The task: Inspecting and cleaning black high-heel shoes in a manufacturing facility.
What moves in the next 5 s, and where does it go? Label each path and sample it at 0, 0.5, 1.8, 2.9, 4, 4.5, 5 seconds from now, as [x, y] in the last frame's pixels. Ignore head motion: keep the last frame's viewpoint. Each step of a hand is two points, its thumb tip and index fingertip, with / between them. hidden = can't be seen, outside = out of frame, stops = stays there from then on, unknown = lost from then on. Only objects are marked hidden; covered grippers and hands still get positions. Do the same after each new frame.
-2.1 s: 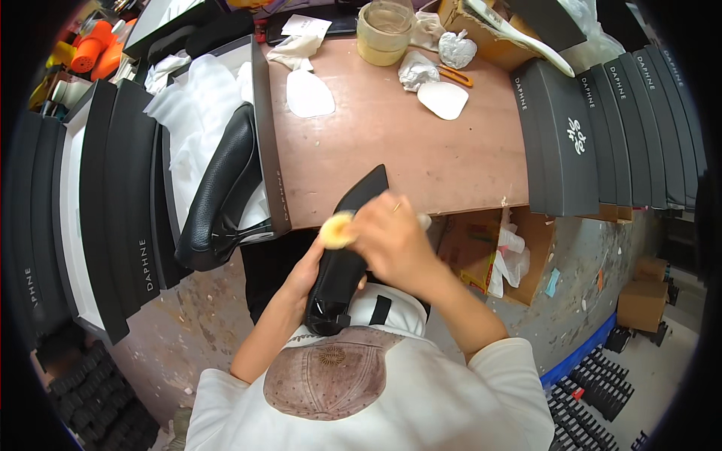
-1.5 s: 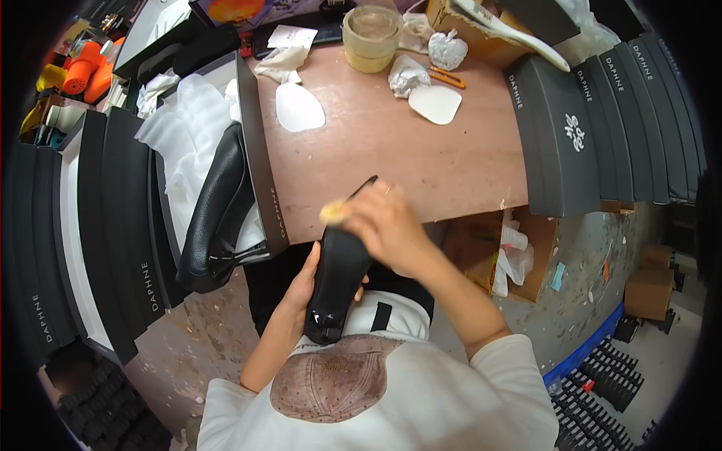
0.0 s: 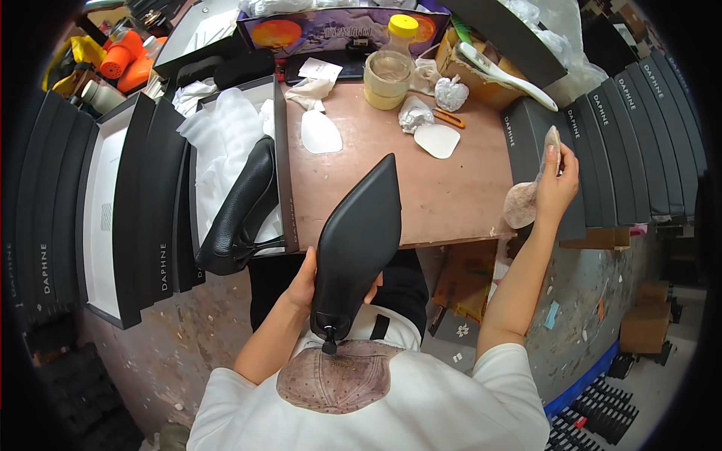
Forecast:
black high-heel shoe: [353, 250] [356, 246] [359, 229] [285, 230] [354, 240] [366, 220] [379, 184]
yellow sole-shaped rubber strip: [532, 186] [510, 160] [504, 178] [488, 173] stops
black polishing sponge: [244, 68] [244, 68] hidden [238, 73] [418, 251] [477, 226] [483, 236]
left hand: [303, 242]/[378, 260] [310, 229]/[381, 243] [325, 215]/[380, 212] [238, 234]/[318, 230] [313, 232]/[373, 245] [362, 233]/[380, 215] [272, 172]/[231, 147]
right hand: [553, 146]/[556, 142] [510, 151]/[523, 135] [503, 138]/[507, 128] [245, 68]/[227, 60] [412, 283]/[399, 246] [504, 225]/[484, 206] [506, 234]/[491, 215]

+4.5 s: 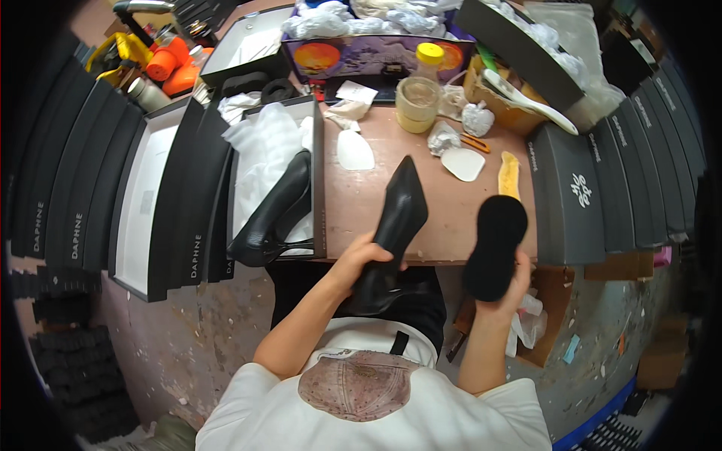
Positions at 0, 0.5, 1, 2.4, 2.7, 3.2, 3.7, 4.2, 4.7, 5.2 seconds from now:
black high-heel shoe: [391, 235] [414, 156] stops
black high-heel shoe: [274, 211] [274, 211] [234, 186] [394, 274] [382, 269] [382, 248] [355, 208] [332, 197] [363, 218] [376, 258]
black polishing sponge: [495, 246] [498, 256] [441, 253] [464, 216] [434, 247] [411, 245] [391, 299] [421, 275] [424, 251] [461, 165]
left hand: [386, 245]/[405, 231] [308, 180]/[273, 154] [218, 235]/[257, 197] [359, 287]/[391, 289] [349, 279]/[386, 280] [352, 255]/[398, 267] [330, 204]/[380, 213] [350, 245]/[355, 223] [331, 224]/[384, 234] [339, 274]/[378, 283]
right hand: [522, 246]/[503, 227] [523, 255]/[510, 237] [475, 251]/[458, 223] [450, 240]/[438, 205] [427, 272]/[409, 244] [410, 273]/[400, 240] [397, 300]/[390, 269] [433, 294]/[418, 265] [448, 268]/[428, 235] [477, 181]/[461, 142]

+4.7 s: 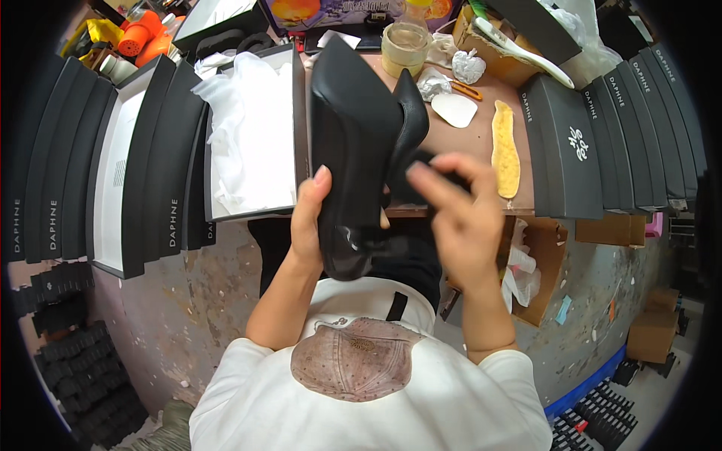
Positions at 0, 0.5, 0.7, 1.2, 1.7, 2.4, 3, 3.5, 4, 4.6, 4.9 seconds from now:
black high-heel shoe: [350, 158] [366, 203] [358, 204] [336, 195] [344, 200] [225, 123] [277, 162] [286, 175] [296, 182] [309, 189] [345, 188]
black polishing sponge: [426, 178] [453, 97] [417, 98] [360, 168] [392, 134] [455, 167] [458, 172] [458, 172] [468, 172] [465, 177] [462, 169]
left hand: [315, 166]/[374, 175] [326, 221]/[370, 231] [320, 229]/[363, 227] [306, 200]/[352, 210] [313, 201]/[355, 218] [243, 208]/[207, 171] [257, 280]/[221, 218] [249, 307]/[234, 231] [265, 306]/[244, 241] [278, 318]/[254, 256] [344, 292]/[318, 247]
right hand: [448, 210]/[424, 171] [474, 116]/[455, 74] [443, 118]/[417, 83] [364, 218]/[347, 182] [420, 154]/[394, 123] [462, 169]/[464, 135] [465, 173]/[469, 138] [465, 173]/[471, 139] [472, 174]/[479, 142] [469, 174]/[476, 142] [469, 169]/[474, 139]

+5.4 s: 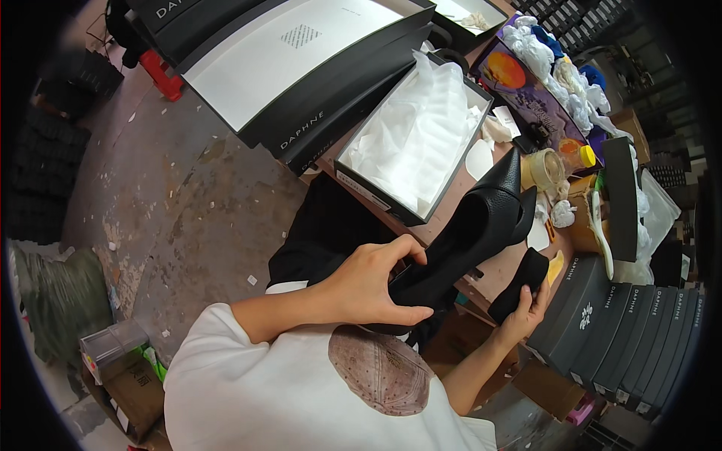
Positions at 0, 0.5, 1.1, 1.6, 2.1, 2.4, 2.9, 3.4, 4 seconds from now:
black high-heel shoe: [523, 214] [523, 214] [523, 214] [523, 214] [523, 214] [523, 214] [507, 232] [455, 278] [476, 256]
black high-heel shoe: [457, 242] [470, 245] [470, 248] [473, 242] [407, 157] [440, 162] stops
black polishing sponge: [520, 284] [517, 286] [515, 286] [516, 282] [515, 283] [520, 285] [548, 245] [452, 57] [586, 124]
left hand: [423, 315]/[419, 263] [420, 326]/[413, 275] [419, 331]/[412, 281] [440, 315]/[430, 265] [419, 157]/[407, 157] [491, 291]/[515, 241] [481, 267]/[479, 245] [460, 280]/[464, 268] [453, 239]/[466, 286]

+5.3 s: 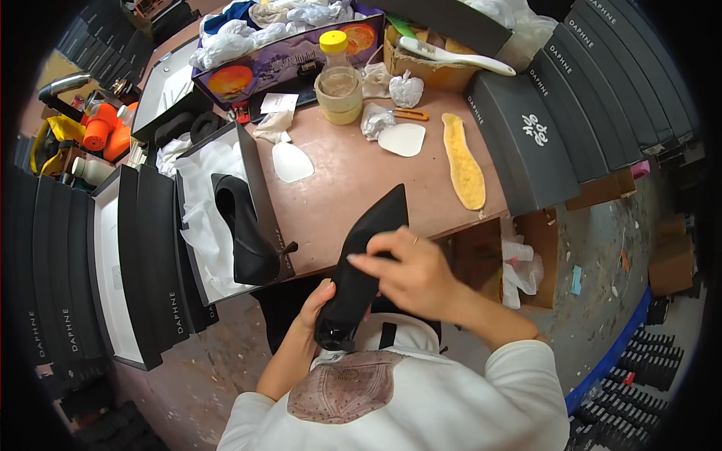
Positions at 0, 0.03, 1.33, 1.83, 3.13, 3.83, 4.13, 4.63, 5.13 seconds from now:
black high-heel shoe: [359, 268] [357, 270] [344, 261] [345, 264] [316, 212] [358, 228] [368, 249] [368, 265] [364, 270]
black polishing sponge: [378, 259] [377, 236] [363, 249] [364, 239] [391, 263] [412, 211] [385, 245] [403, 191] [419, 186]
left hand: [329, 281]/[373, 284] [328, 281]/[372, 284] [311, 258]/[358, 265] [317, 253]/[362, 264] [320, 255]/[331, 232] [312, 243]/[381, 236] [329, 247]/[381, 251] [329, 273]/[377, 273] [324, 281]/[370, 279]
right hand: [394, 240]/[373, 221] [391, 247]/[368, 230] [371, 263]/[346, 245] [374, 256]/[354, 239] [388, 290]/[372, 263] [432, 229]/[406, 210] [397, 250]/[370, 240] [422, 216]/[402, 195] [433, 204]/[414, 180]

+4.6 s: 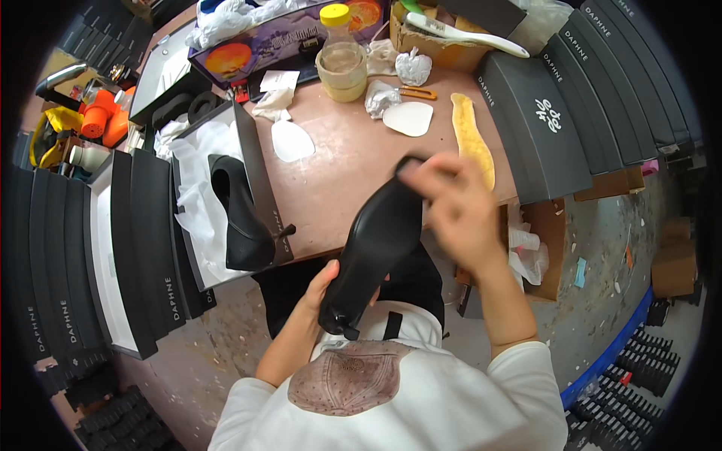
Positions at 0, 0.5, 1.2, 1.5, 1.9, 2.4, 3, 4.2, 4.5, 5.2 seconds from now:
black high-heel shoe: [372, 248] [369, 253] [350, 250] [358, 251] [367, 233] [373, 201] [357, 176] [370, 150] stops
black high-heel shoe: [240, 214] [240, 214] [240, 214] [240, 214] [240, 214] [240, 214] [240, 214] [267, 189] [300, 176] [296, 193]
black polishing sponge: [413, 171] [431, 166] [418, 189] [447, 161] [324, 108] [199, 105] stops
left hand: [330, 256]/[382, 257] [325, 264]/[374, 263] [300, 263]/[360, 265] [306, 262]/[366, 266] [356, 284]/[387, 233] [390, 242]/[380, 208] [350, 188]/[370, 181] [332, 306]/[331, 315] [241, 301]/[165, 257] [275, 271]/[272, 170]
right hand: [432, 199]/[412, 175] [445, 186]/[425, 159] [438, 212]/[410, 186] [443, 188]/[422, 155] [310, 116]/[279, 87] [199, 135]/[167, 104] [391, 260]/[352, 226] [290, 222]/[326, 227] [343, 211]/[369, 217] [451, 77]/[452, 75]

